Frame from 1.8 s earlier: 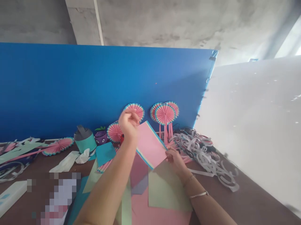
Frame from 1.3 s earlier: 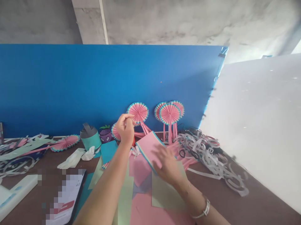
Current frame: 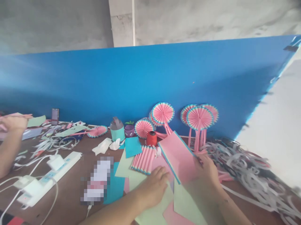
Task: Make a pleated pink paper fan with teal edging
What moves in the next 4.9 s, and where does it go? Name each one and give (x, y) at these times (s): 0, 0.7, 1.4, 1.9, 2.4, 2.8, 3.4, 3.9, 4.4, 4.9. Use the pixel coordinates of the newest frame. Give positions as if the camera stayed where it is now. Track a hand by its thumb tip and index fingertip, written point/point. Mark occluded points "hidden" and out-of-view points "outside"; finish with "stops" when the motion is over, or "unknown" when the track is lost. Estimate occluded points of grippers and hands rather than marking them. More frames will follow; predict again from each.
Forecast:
pink paper sheet with teal edging: (179, 156) (173, 156) (168, 160) (169, 159) (168, 158) stops
left hand: (165, 187)/(171, 174) (164, 177)/(171, 174) (163, 179)/(163, 173) (159, 173)/(159, 178) (156, 172)/(157, 176) (155, 170)/(156, 174) (154, 171)/(155, 175) (154, 170)/(155, 174) (153, 171)/(154, 174) (162, 180)/(168, 180)
right hand: (196, 159)/(193, 156) (187, 163)/(184, 161) (187, 178)/(184, 178) unknown

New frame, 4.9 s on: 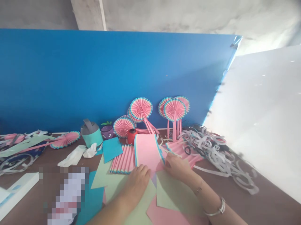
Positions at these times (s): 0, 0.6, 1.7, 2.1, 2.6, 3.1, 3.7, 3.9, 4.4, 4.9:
left hand: (145, 177)/(151, 174) (142, 186)/(149, 179) (139, 181)/(145, 174) (135, 184)/(140, 180) (134, 179)/(141, 177) (146, 169)/(145, 173) (141, 170)/(146, 172) (140, 165)/(145, 165) (138, 165)/(148, 164) (143, 171)/(144, 175)
right hand: (167, 165)/(168, 167) (156, 167)/(155, 156) (153, 168)/(152, 154) (163, 166)/(168, 149) (156, 171)/(160, 175) (159, 166)/(156, 171) (159, 172)/(150, 168) (163, 165)/(155, 164) (163, 164)/(157, 163) (163, 169)/(162, 172)

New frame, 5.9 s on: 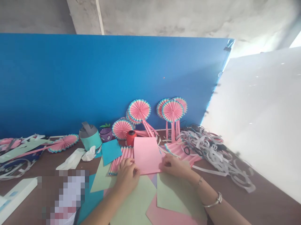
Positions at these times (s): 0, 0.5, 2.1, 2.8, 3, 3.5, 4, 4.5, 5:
right hand: (162, 165)/(168, 170) (163, 166)/(170, 169) (160, 182)/(156, 183) (167, 173)/(163, 174) (163, 173)/(163, 176) (163, 170)/(159, 172) (160, 172)/(156, 168) (157, 173)/(157, 174) (163, 171)/(161, 173)

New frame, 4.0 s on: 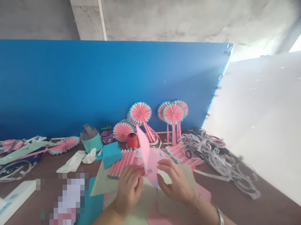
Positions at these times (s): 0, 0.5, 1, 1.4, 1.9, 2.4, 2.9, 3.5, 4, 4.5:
pink paper sheet with teal edging: (147, 153) (151, 158) (150, 160) stops
left hand: (139, 175)/(144, 172) (146, 175)/(149, 177) (141, 176)/(143, 180) (138, 175)/(140, 179) (136, 175)/(138, 179) (136, 176)/(138, 179) (137, 176)/(139, 179) (136, 175)/(143, 175) (141, 185)/(150, 184) (131, 185)/(138, 188)
right hand: (161, 175)/(157, 172) (158, 177)/(158, 178) (164, 174)/(162, 177) (166, 174)/(166, 177) (163, 171)/(165, 173) (166, 172)/(164, 173) (167, 173)/(165, 174) (168, 173)/(165, 173) (162, 177)/(160, 179) (170, 178)/(166, 182)

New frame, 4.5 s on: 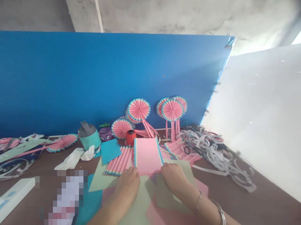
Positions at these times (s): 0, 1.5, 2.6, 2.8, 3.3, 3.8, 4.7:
left hand: (130, 181)/(137, 184) (139, 170)/(146, 169) (135, 169)/(139, 170) (134, 169)/(138, 170) (135, 169)/(138, 172) (135, 169)/(142, 168) (142, 182)/(151, 172)
right hand: (169, 173)/(164, 177) (158, 169)/(153, 168) (161, 164)/(166, 171) (160, 165)/(165, 171) (163, 167)/(165, 172) (164, 169)/(163, 170) (165, 169)/(164, 171)

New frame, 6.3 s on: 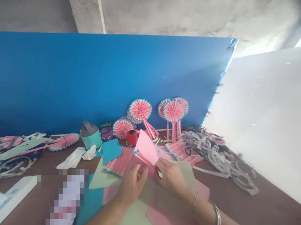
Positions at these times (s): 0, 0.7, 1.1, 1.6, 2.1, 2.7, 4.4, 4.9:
pink paper sheet with teal edging: (147, 152) (148, 157) (149, 161) (149, 161) (150, 161) (150, 161) (149, 161) (151, 157)
left hand: (145, 169)/(146, 171) (145, 173)/(149, 174) (143, 176)/(147, 178) (138, 172)/(141, 174) (138, 172)/(140, 175) (138, 173)/(142, 175) (138, 188)/(144, 182) (141, 171)/(141, 181)
right hand: (159, 169)/(156, 172) (154, 173)/(154, 174) (163, 174)/(159, 177) (166, 172)/(164, 174) (167, 172)/(165, 173) (167, 172)/(165, 173) (161, 183)/(158, 185) (164, 169)/(162, 172)

